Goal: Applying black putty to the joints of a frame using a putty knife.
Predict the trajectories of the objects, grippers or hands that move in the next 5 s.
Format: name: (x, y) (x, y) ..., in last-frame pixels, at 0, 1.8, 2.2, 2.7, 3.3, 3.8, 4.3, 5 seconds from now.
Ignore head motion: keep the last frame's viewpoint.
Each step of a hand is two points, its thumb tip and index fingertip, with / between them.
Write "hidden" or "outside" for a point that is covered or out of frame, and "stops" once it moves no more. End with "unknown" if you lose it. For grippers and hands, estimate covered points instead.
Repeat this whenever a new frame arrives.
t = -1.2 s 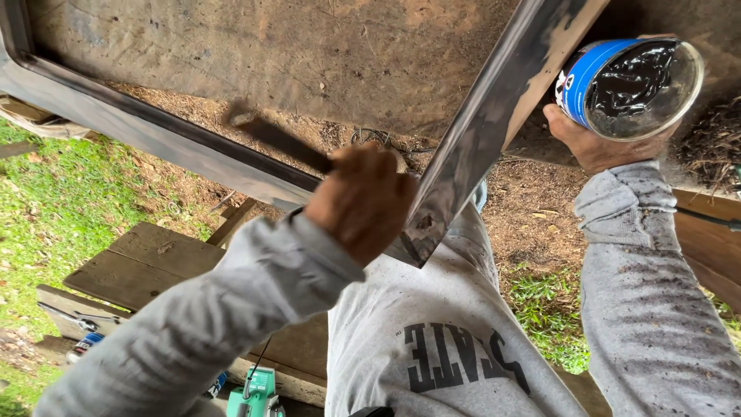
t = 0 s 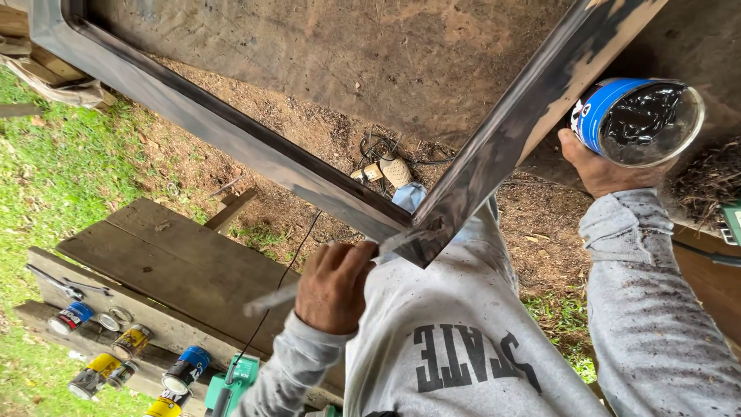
long flat metal putty knife: (336, 273) (413, 120) (441, 137) (409, 117) (341, 270) (306, 325) (259, 215) (273, 154)
left hand: (366, 258)/(369, 244) (410, 175)/(406, 169) (416, 190)/(413, 180) (417, 176)/(420, 170) (358, 262)/(362, 248) (342, 304)/(337, 290) (303, 220)/(317, 215) (317, 179)/(331, 178)

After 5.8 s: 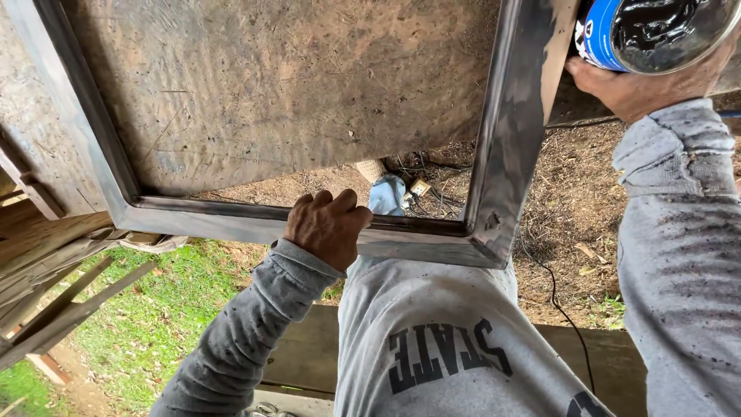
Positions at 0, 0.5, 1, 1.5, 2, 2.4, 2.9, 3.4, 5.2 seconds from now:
blue can of black putty: (655, 32) (658, 36) (660, 40) (666, 40) (655, 28) (645, 29) (647, 29) (639, 42) hidden
long flat metal putty knife: hidden hidden hidden hidden (391, 234) (405, 230) (405, 230) (393, 226) (470, 242)
left hand: (352, 228)/(360, 224) (354, 223)/(361, 222) (350, 222)/(357, 220) (344, 219)/(349, 219) (421, 225)/(442, 217) (443, 229)/(458, 211) (445, 230)/(461, 216) (433, 227)/(448, 217) (475, 250)/(480, 224)
right hand: (589, 80)/(662, 1) (594, 82)/(639, 26) (593, 79)/(632, 29) (594, 86)/(638, 29) (584, 78)/outside (589, 76)/outside (588, 75)/outside (593, 76)/outside unknown

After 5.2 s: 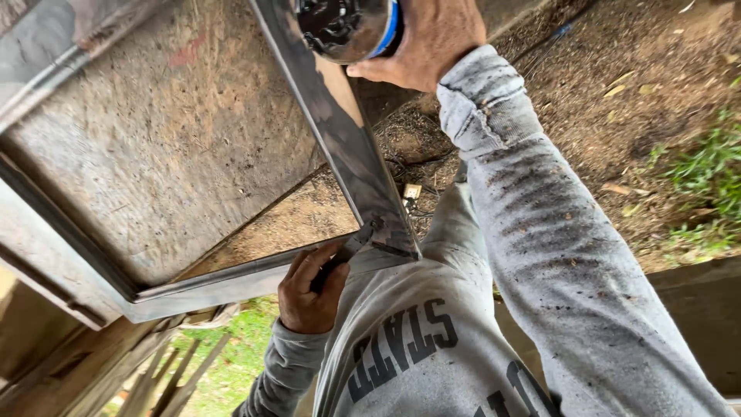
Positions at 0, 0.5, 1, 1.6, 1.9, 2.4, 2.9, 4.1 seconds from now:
blue can of black putty: hidden hidden hidden (458, 305) (514, 295) (582, 315) (599, 323) (621, 304)
long flat metal putty knife: (333, 262) (341, 258) (330, 271) (341, 366) (384, 368) (477, 392) (491, 414) (397, 221)
left hand: (343, 267)/(336, 244) (349, 267)/(341, 247) (342, 279)/(328, 253) (373, 367)/(370, 345) (440, 362)/(435, 338) (519, 378)/(516, 355) (516, 403)/(516, 380) (411, 241)/(428, 242)

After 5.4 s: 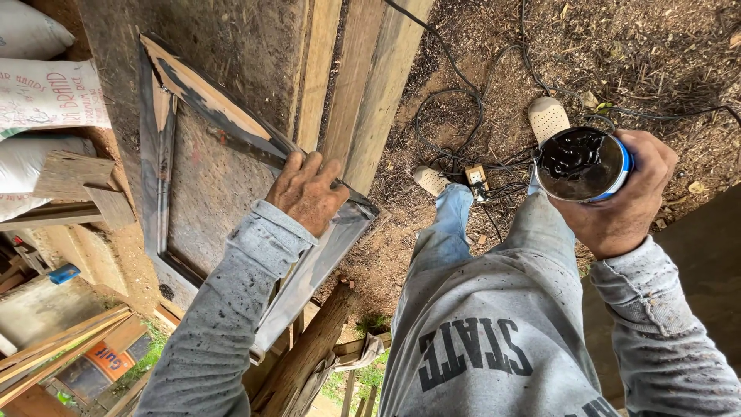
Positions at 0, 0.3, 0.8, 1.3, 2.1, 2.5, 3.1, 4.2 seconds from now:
long flat metal putty knife: (289, 171) (290, 172) (295, 168) (288, 161) (289, 164) (304, 171) (316, 171) (301, 200)
left hand: (327, 201)/(334, 195) (327, 200)/(343, 192) (329, 200)/(343, 192) (327, 197)/(344, 187) (328, 192)/(342, 188) (321, 203)/(340, 197) (345, 202)/(347, 193) (349, 224)/(343, 216)
right hand: (549, 180)/(625, 142) (548, 180)/(624, 140) (549, 178)/(627, 136) (551, 177)/(631, 137) (556, 175)/(640, 133) (554, 174)/(635, 134) stops

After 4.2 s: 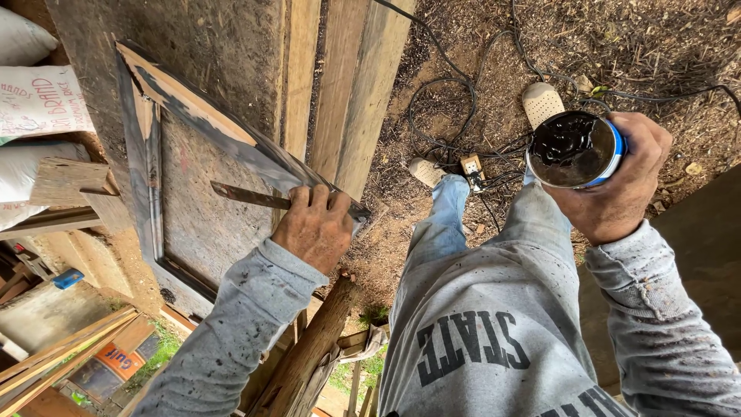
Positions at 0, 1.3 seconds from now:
long flat metal putty knife: (287, 205) (292, 189)

